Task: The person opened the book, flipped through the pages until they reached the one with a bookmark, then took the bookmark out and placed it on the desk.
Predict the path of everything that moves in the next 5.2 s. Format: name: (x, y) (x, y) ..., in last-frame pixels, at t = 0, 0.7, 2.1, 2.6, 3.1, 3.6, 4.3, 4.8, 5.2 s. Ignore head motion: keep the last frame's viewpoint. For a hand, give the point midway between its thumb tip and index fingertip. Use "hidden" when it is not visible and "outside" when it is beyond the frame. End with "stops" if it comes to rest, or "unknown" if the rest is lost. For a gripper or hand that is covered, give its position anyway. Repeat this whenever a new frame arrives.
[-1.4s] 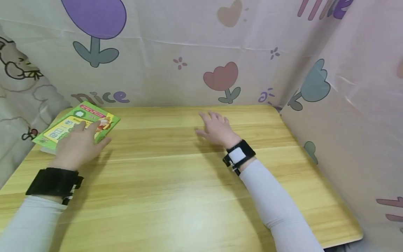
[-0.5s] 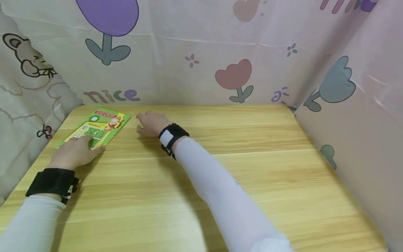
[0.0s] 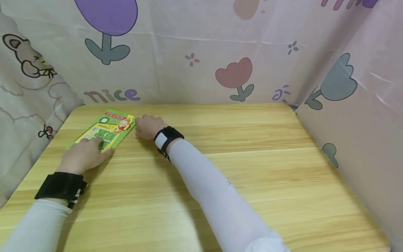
green paperback book: (105, 132) (119, 136) (161, 146) (173, 147) (182, 149) (191, 151) (196, 152) (198, 152) (200, 152)
left hand: (102, 145) (116, 148) (150, 160) (153, 159) (157, 152) (169, 147) (184, 166) (187, 174) (190, 174)
right hand: (130, 130) (134, 128) (162, 128) (180, 133) (197, 144) (208, 159) (214, 165) (212, 154) (214, 153)

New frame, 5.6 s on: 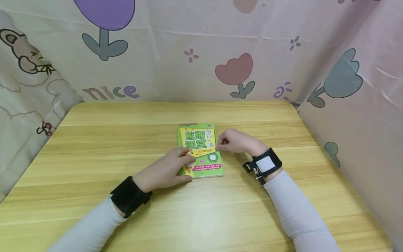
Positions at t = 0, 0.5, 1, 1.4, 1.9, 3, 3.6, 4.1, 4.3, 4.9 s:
green paperback book: (200, 149) (200, 149) (199, 149) (198, 150) (196, 151) (183, 148) (181, 150) (182, 152) stops
left hand: (189, 172) (189, 164) (192, 153) (188, 141) (185, 136) (149, 135) (148, 150) (150, 156) (153, 157) (155, 159)
right hand: (215, 150) (215, 147) (208, 134) (199, 133) (188, 138) (208, 137) (207, 132) stops

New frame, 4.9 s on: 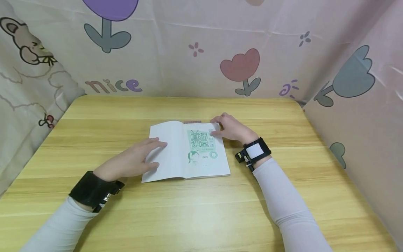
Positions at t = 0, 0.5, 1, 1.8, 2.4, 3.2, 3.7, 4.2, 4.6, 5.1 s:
right hand: (207, 128) (210, 126) (211, 125) (212, 122) (211, 120) (205, 119) (200, 120) (193, 127) (190, 130) (186, 134)

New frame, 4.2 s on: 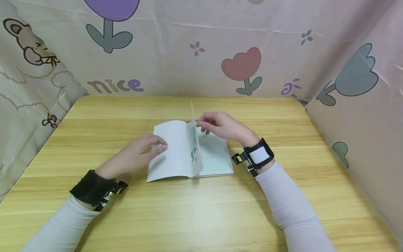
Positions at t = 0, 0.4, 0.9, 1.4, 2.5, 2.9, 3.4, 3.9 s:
left hand: (160, 148) (157, 144) (156, 143) (157, 143) (152, 145) (145, 149) (141, 154) (145, 157)
right hand: (194, 126) (191, 130) (187, 134) (184, 138) (179, 147) (180, 149) (177, 149) (176, 150)

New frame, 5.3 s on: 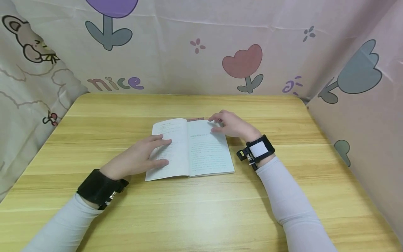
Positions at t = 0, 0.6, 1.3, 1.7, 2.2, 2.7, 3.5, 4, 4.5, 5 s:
right hand: (206, 126) (209, 128) (210, 128) (210, 128) (209, 128) (210, 126) (211, 121) (213, 123) (211, 119) (210, 116)

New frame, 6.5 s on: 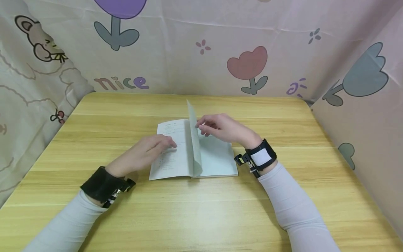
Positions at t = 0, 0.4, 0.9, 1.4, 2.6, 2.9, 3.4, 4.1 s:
left hand: (167, 145) (166, 142) (165, 138) (163, 136) (158, 145) (156, 149) (154, 151) (162, 145)
right hand: (194, 129) (191, 134) (187, 137) (184, 140) (183, 145) (182, 146) stops

